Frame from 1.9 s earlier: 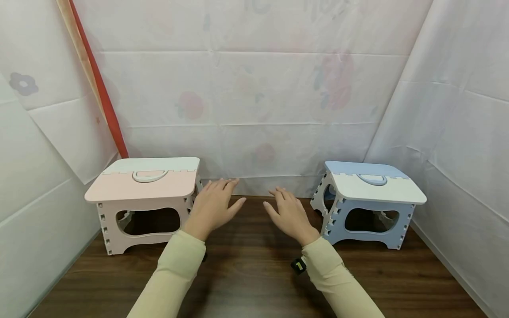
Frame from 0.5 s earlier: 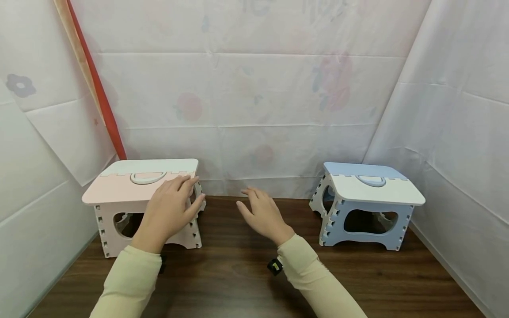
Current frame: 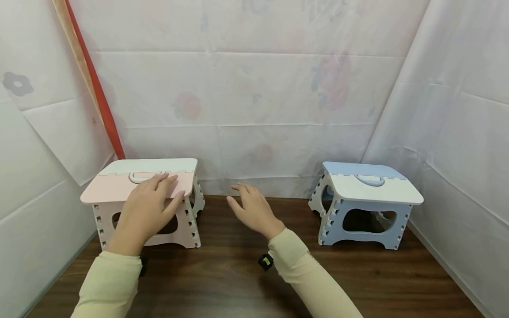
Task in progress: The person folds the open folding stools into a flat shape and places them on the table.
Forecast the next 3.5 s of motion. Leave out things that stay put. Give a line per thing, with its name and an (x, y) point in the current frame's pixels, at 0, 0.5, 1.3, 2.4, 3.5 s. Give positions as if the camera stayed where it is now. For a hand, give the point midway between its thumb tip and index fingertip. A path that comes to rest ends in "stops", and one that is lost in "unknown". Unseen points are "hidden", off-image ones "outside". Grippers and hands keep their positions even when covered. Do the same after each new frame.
left hand: (172, 186) (156, 184) (119, 178) (86, 182) (82, 194)
right hand: (222, 192) (215, 192) (204, 191) (192, 189) (180, 190)

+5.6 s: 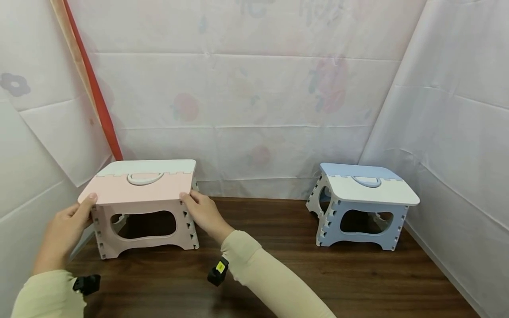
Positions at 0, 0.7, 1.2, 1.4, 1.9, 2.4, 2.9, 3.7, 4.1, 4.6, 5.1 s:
pink and white folding stool: (141, 203) (145, 203) (148, 202) (150, 202) (151, 202) (157, 203) (163, 202) (174, 202) (180, 202) (187, 201) (196, 201)
left hand: (83, 205) (87, 204) (93, 204) (95, 205) (95, 202) (101, 200) (108, 200) (120, 198) (126, 198) (134, 197) (144, 197)
right hand: (172, 193) (176, 195) (182, 189) (183, 189) (181, 189) (188, 191) (196, 191) (206, 191) (212, 192) (219, 191) (229, 191)

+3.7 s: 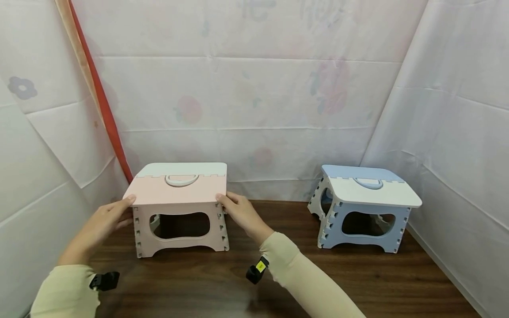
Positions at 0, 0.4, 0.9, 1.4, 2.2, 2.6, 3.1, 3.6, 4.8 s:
pink and white folding stool: (177, 204) (183, 204) (190, 203) (199, 202) (210, 202) (214, 203) (220, 202) (228, 202) (237, 201)
left hand: (126, 200) (132, 200) (139, 199) (149, 199) (161, 197) (166, 196) (173, 196) (180, 195) (192, 195)
right hand: (209, 193) (214, 194) (221, 193) (231, 193) (242, 194) (246, 193) (253, 193) (260, 193) (270, 194)

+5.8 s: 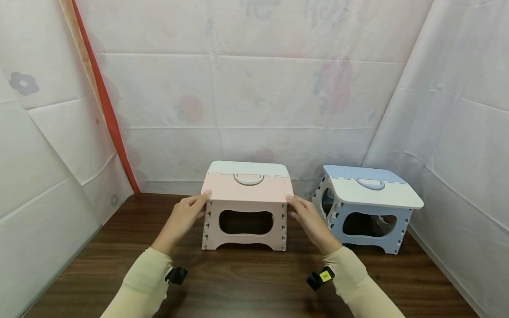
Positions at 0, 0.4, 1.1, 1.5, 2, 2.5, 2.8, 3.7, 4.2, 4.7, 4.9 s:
left hand: (203, 194) (206, 194) (212, 195) (214, 195) (214, 196) (214, 199) (215, 195) (211, 197) (209, 209) (211, 215) (212, 218)
right hand: (280, 195) (283, 195) (288, 196) (290, 196) (291, 196) (291, 196) (292, 197) (287, 204) (288, 211) (286, 217) (285, 219)

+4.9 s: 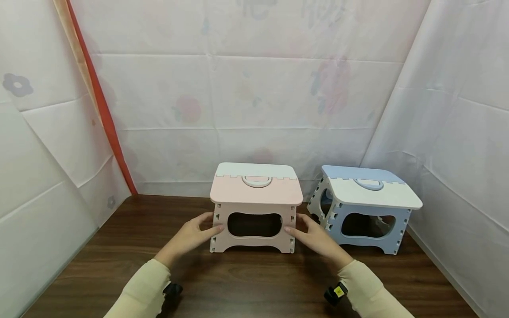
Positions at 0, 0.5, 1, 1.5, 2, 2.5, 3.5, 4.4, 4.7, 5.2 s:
left hand: (211, 220) (214, 225) (214, 228) stops
right hand: (284, 220) (282, 224) (280, 229) stops

